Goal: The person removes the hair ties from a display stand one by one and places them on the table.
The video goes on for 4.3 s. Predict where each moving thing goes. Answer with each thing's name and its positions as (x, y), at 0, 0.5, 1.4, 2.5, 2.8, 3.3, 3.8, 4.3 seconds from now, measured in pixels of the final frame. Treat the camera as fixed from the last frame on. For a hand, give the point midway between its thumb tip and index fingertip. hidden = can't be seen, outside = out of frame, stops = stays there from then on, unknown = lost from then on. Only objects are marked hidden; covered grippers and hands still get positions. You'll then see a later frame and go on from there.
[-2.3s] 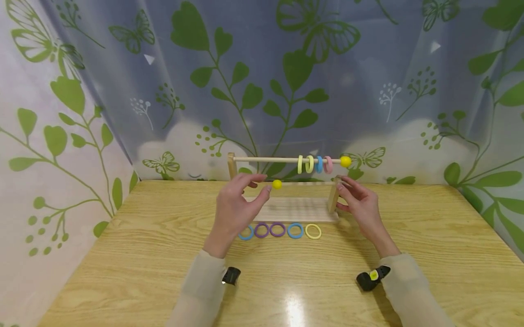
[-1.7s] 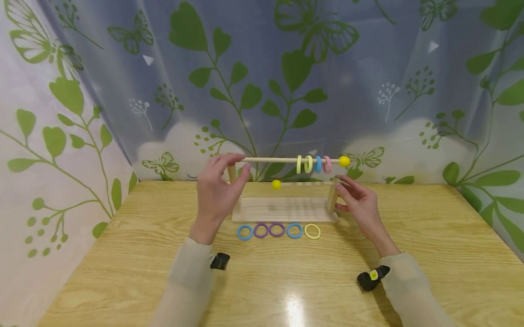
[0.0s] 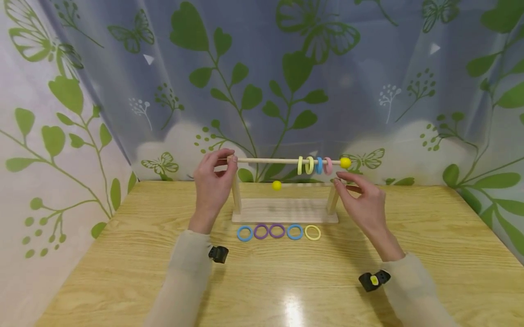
pink hair tie: (328, 165) (328, 165) (329, 165) (331, 166) (333, 167) (339, 165) (344, 164) (347, 165)
right hand: (332, 178) (327, 173) (325, 170) (333, 169) (335, 168) (340, 166) (345, 166) (348, 166)

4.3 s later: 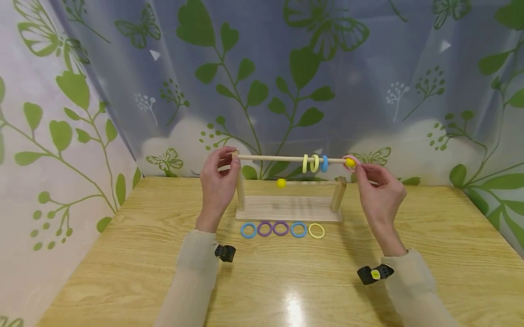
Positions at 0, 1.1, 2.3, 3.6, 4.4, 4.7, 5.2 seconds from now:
pink hair tie: (352, 163) (357, 176) (338, 198) (309, 209) (294, 216) (289, 220) (280, 226)
right hand: (354, 164) (359, 174) (341, 196) (313, 207) (299, 212) (296, 215) (286, 220)

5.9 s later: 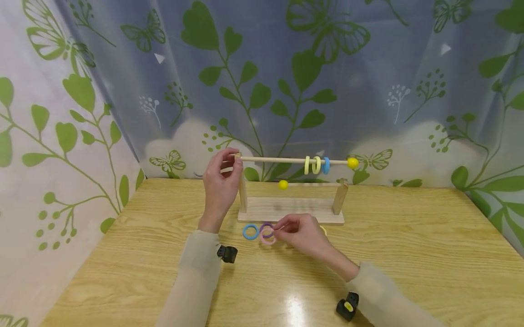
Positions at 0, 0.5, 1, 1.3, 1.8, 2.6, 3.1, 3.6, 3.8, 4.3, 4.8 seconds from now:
pink hair tie: (269, 236) (266, 242) stops
right hand: (274, 230) (268, 235) (267, 238) (268, 237) (277, 227) (294, 207) (305, 200) (318, 190) (323, 186) (326, 177) (324, 172)

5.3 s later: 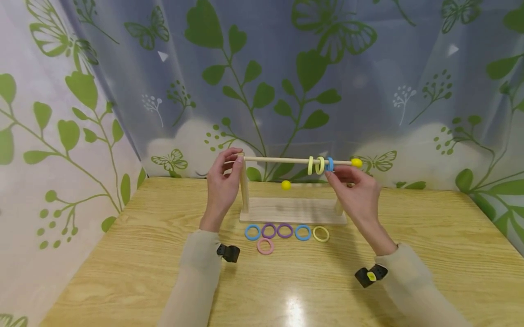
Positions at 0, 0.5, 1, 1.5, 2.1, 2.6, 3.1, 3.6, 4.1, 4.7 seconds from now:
blue hair tie: (330, 164) (331, 165) (334, 165) (340, 163) (350, 164) (356, 163) (364, 163) (367, 168) (367, 177) (354, 190)
right hand: (326, 171) (329, 169) (335, 168) (340, 166) (349, 166) (355, 165) (363, 166) (367, 170) (367, 178) (355, 190)

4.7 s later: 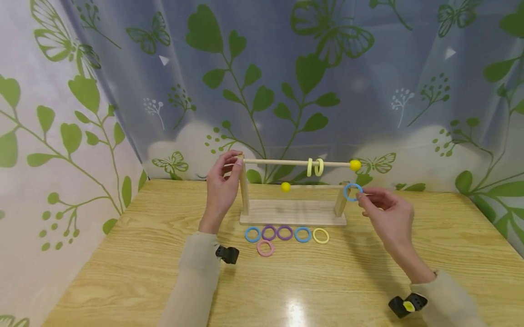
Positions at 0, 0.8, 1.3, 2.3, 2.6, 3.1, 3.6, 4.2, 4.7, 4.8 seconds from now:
blue hair tie: (353, 192) (328, 209) (316, 215) (299, 227) (296, 231) (286, 238) (285, 244) stops
right hand: (354, 192) (330, 206) (320, 212) (303, 222) (300, 226) (293, 234) (290, 236) stops

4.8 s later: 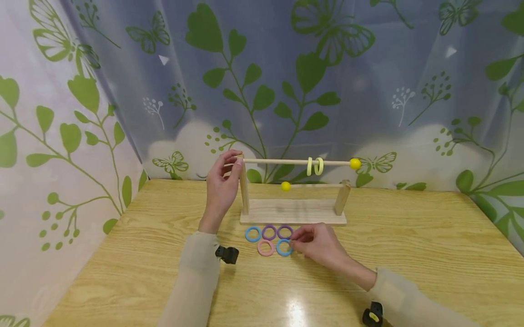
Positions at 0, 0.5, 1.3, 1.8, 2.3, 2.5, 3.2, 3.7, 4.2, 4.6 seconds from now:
right hand: (289, 239) (294, 232) (313, 199) (322, 182) (322, 175) (322, 174) (318, 172) (317, 172) (318, 171) (323, 169)

